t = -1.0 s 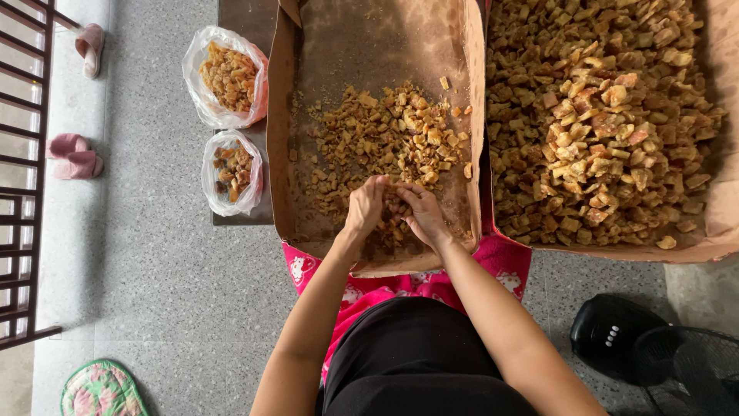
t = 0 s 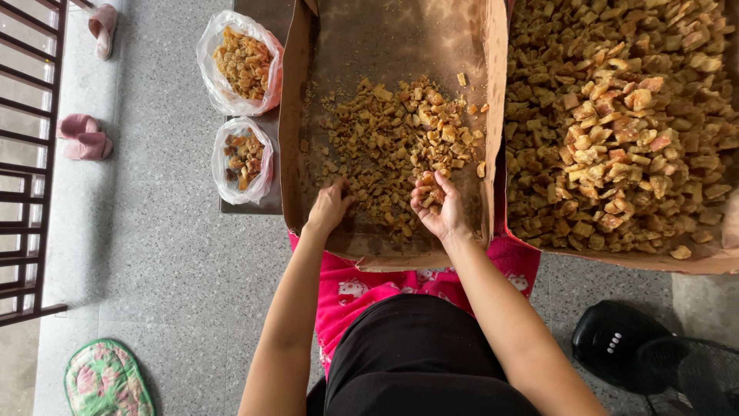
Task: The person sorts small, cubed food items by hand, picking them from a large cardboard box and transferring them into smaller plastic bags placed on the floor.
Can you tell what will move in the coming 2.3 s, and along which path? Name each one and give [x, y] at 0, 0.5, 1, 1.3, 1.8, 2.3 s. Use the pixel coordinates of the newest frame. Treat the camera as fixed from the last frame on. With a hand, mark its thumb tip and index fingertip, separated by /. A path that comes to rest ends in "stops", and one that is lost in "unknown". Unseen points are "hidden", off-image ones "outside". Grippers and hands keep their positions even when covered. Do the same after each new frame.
left hand: [353, 198]/[346, 183] [338, 178]/[340, 169] [350, 169]/[349, 154] [367, 165]/[368, 161] [363, 191]/[357, 187] [378, 189]/[382, 181]
right hand: [438, 173]/[428, 176] [437, 174]/[426, 175] [436, 174]/[426, 174] [446, 171]/[426, 170] [457, 168]/[432, 176] [455, 168]/[431, 175]

